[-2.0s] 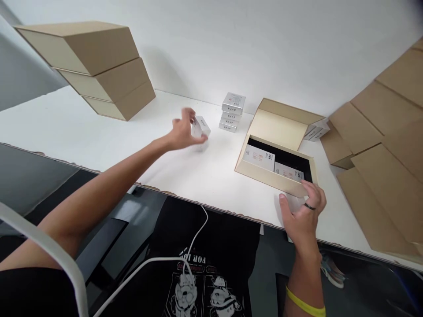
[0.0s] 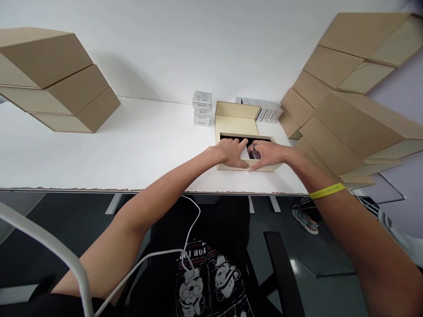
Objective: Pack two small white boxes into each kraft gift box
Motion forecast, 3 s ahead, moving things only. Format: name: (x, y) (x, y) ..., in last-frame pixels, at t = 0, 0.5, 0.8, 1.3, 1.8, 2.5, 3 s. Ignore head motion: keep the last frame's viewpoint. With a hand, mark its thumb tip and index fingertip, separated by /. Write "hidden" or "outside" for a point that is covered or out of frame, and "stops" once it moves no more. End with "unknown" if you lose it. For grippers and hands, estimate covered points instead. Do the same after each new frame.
left hand: (251, 169)/(245, 147) (250, 171)/(245, 151) (245, 174)/(245, 154) (247, 171)/(245, 151) (246, 170)/(244, 153) (246, 170)/(243, 154) (234, 158)/(225, 135)
right hand: (250, 171)/(251, 158) (256, 169)/(252, 153) (240, 110)/(249, 108) (237, 127)/(246, 120) (238, 123)/(241, 110) (243, 121)/(244, 111) (270, 144)/(273, 137)

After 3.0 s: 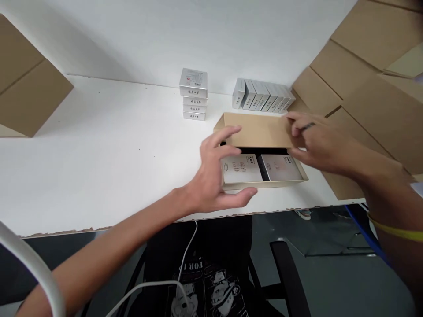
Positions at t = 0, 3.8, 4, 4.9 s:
small white box: (194, 82) (193, 87) (188, 85) (145, 86)
small white box: (194, 100) (195, 104) (189, 103) (150, 104)
small white box: (194, 109) (196, 111) (190, 110) (152, 112)
small white box: (194, 116) (196, 116) (191, 116) (155, 119)
left hand: (256, 187)/(243, 153) (206, 120)/(179, 96) (196, 120)/(176, 101) (164, 122)/(136, 110)
right hand: (290, 149)/(295, 141) (269, 195)/(269, 187) stops

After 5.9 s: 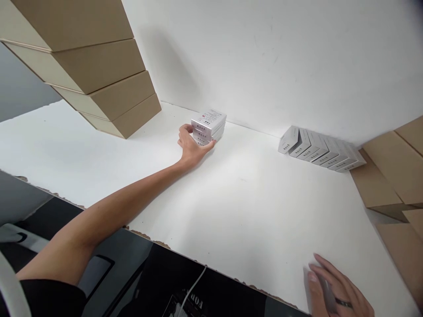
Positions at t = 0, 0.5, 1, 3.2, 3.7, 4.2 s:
kraft gift box: hidden hidden hidden (387, 236) (246, 201) (263, 212)
left hand: (211, 143)/(193, 128) (213, 144)/(193, 125) (214, 140)/(195, 125) (219, 201)/(234, 183) (198, 202)/(206, 186) (206, 216)/(209, 219)
right hand: (309, 275)/(309, 265) (308, 275)/(309, 266) (310, 274)/(309, 265) (379, 302)/outside (287, 252)/(296, 223) unknown

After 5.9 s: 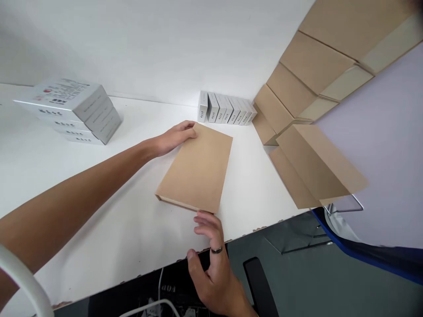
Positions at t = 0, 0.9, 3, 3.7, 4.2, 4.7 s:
small white box: (61, 97) (61, 97) (77, 105) (185, 193) (172, 198) (172, 198)
small white box: (71, 122) (71, 122) (71, 122) (71, 122) (71, 122) (67, 108)
kraft gift box: (197, 167) (206, 192) (185, 174) stops
left hand: (201, 134)/(202, 129) (143, 246)/(146, 224) (95, 131)/(27, 97) (193, 209)/(194, 196) (117, 130)/(78, 99) (130, 132)/(93, 92)
right hand: (194, 255)/(194, 234) (229, 219)/(251, 213) (227, 222)/(244, 219) (217, 218)/(224, 197) stops

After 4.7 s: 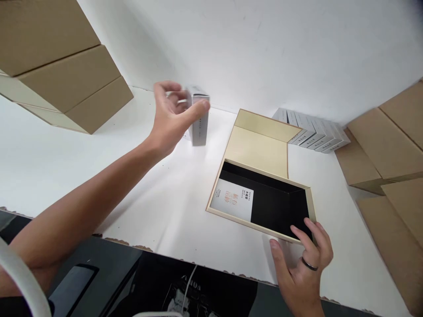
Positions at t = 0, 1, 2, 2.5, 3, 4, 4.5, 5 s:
small white box: (199, 110) (251, 207) (238, 217) stops
small white box: (191, 126) (191, 126) (214, 126) (269, 158) (269, 170) (243, 200) (291, 222) (286, 223)
left hand: (223, 134)/(212, 99) (253, 237)/(255, 200) (221, 143)/(204, 108) (265, 191)/(274, 178) (243, 177)/(282, 167) (215, 209)/(229, 187) (279, 231)/(277, 209) (243, 149)/(243, 141)
right hand: (271, 241)/(289, 228) (273, 239)/(291, 228) (275, 243)/(292, 230) (276, 242)/(291, 231) (277, 244)/(292, 232) (275, 242)/(289, 230) (282, 246)/(333, 244) (278, 245)/(324, 242)

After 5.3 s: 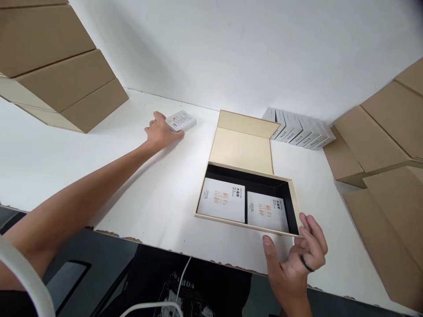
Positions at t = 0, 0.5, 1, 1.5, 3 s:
small white box: (181, 122) (194, 153) (231, 199) (275, 212) (272, 210)
left hand: (186, 135)/(167, 119) (191, 167)/(190, 145) (203, 219)/(216, 191) (250, 232)/(258, 207) unknown

